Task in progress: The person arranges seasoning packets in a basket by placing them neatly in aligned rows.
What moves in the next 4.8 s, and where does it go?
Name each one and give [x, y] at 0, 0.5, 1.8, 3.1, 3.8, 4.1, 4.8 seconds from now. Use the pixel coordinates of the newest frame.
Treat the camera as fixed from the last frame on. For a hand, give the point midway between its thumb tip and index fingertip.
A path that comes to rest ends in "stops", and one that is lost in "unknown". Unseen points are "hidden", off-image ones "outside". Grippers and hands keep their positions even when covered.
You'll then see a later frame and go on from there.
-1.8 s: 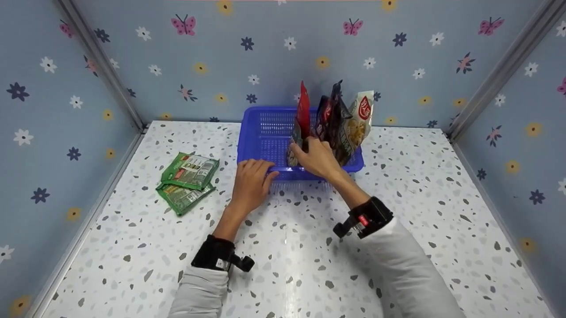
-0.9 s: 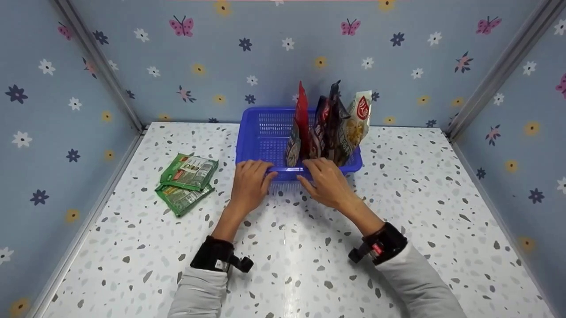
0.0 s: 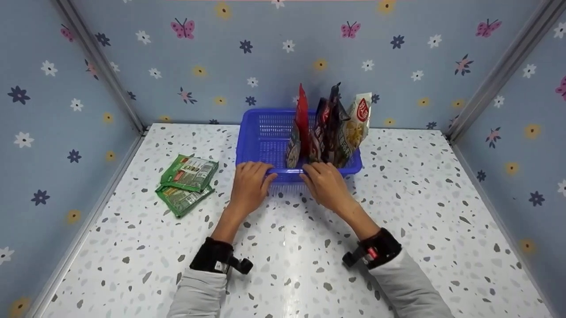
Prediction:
green and orange seasoning packet: [189, 173] [189, 173] [193, 172] [192, 170] [192, 168] [193, 165] [195, 153]
left hand: [269, 167] [264, 164] [178, 156] [174, 162] [169, 161] [170, 155] [177, 140]

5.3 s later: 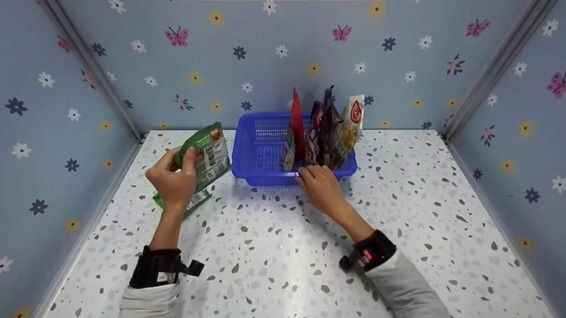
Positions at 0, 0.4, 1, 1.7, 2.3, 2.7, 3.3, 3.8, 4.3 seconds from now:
green and orange seasoning packet: [204, 157] [231, 163] [267, 174] [285, 182] [292, 188] [294, 190] [304, 183] [308, 180] [308, 180]
left hand: [185, 143] [214, 148] [251, 160] [269, 167] [277, 173] [278, 173] [290, 174] [303, 185] [301, 187]
right hand: [291, 170] [291, 170] [295, 162] [296, 165] [299, 173] [301, 176] [312, 168] [318, 162] [318, 163]

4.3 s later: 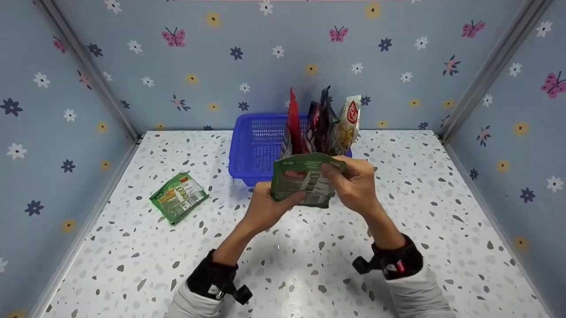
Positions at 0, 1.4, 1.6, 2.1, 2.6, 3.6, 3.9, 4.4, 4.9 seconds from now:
green and orange seasoning packet: [304, 180] [289, 155] [285, 156] [297, 161] [304, 167] [303, 168] [303, 168] [307, 166] [313, 164]
left hand: [298, 187] [277, 162] [273, 158] [275, 164] [284, 168] [288, 170] [289, 170] [293, 172] [303, 182]
right hand: [314, 163] [310, 148] [301, 154] [295, 165] [301, 162] [306, 163] [308, 162] [311, 161] [315, 157]

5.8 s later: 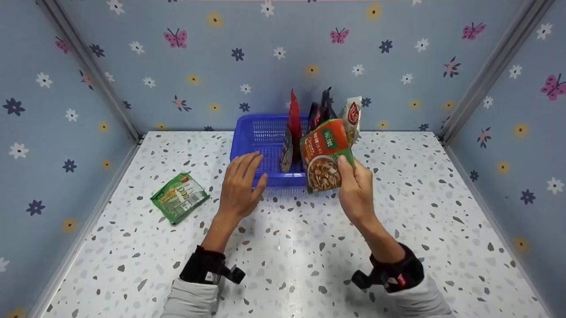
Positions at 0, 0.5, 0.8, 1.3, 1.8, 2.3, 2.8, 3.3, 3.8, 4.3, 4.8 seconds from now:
green and orange seasoning packet: [325, 155] [326, 155] [324, 156] [320, 156] [304, 147] [284, 131] [272, 121] [270, 132] [270, 143] [268, 147] [270, 149]
right hand: [330, 151] [330, 149] [330, 150] [325, 149] [308, 140] [285, 119] [272, 108] [266, 123] [266, 136] [264, 143] [269, 150]

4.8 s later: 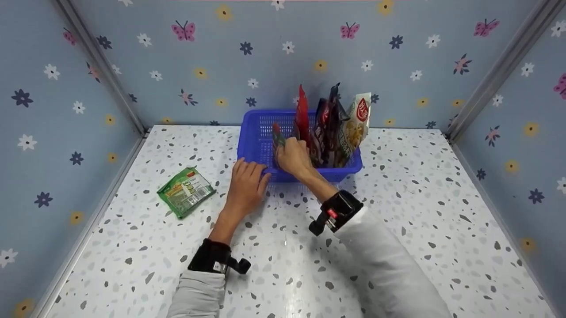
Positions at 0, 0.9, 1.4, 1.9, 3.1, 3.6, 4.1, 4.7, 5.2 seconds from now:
green and orange seasoning packet: [278, 145] [291, 145] stops
left hand: [262, 166] [262, 166] [262, 167] [262, 166] [262, 166] [257, 166] [210, 163] [182, 173] [182, 177]
right hand: [276, 146] [288, 152] [290, 153] [296, 151] [302, 166] stops

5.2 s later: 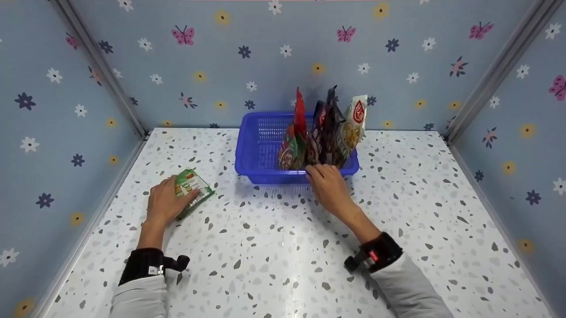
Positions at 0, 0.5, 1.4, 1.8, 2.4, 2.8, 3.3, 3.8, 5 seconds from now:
green and yellow seasoning packet: [189, 193] [190, 196] [204, 196] [218, 183] [269, 189] [288, 188] [292, 189] [296, 192] [307, 179]
left hand: [181, 178] [174, 181] [193, 176] [211, 168] [268, 178] [287, 178] [290, 178] [294, 181] [299, 174]
right hand: [300, 167] [300, 167] [300, 167] [299, 167] [299, 168] [303, 161] [304, 166] [299, 181] [321, 169]

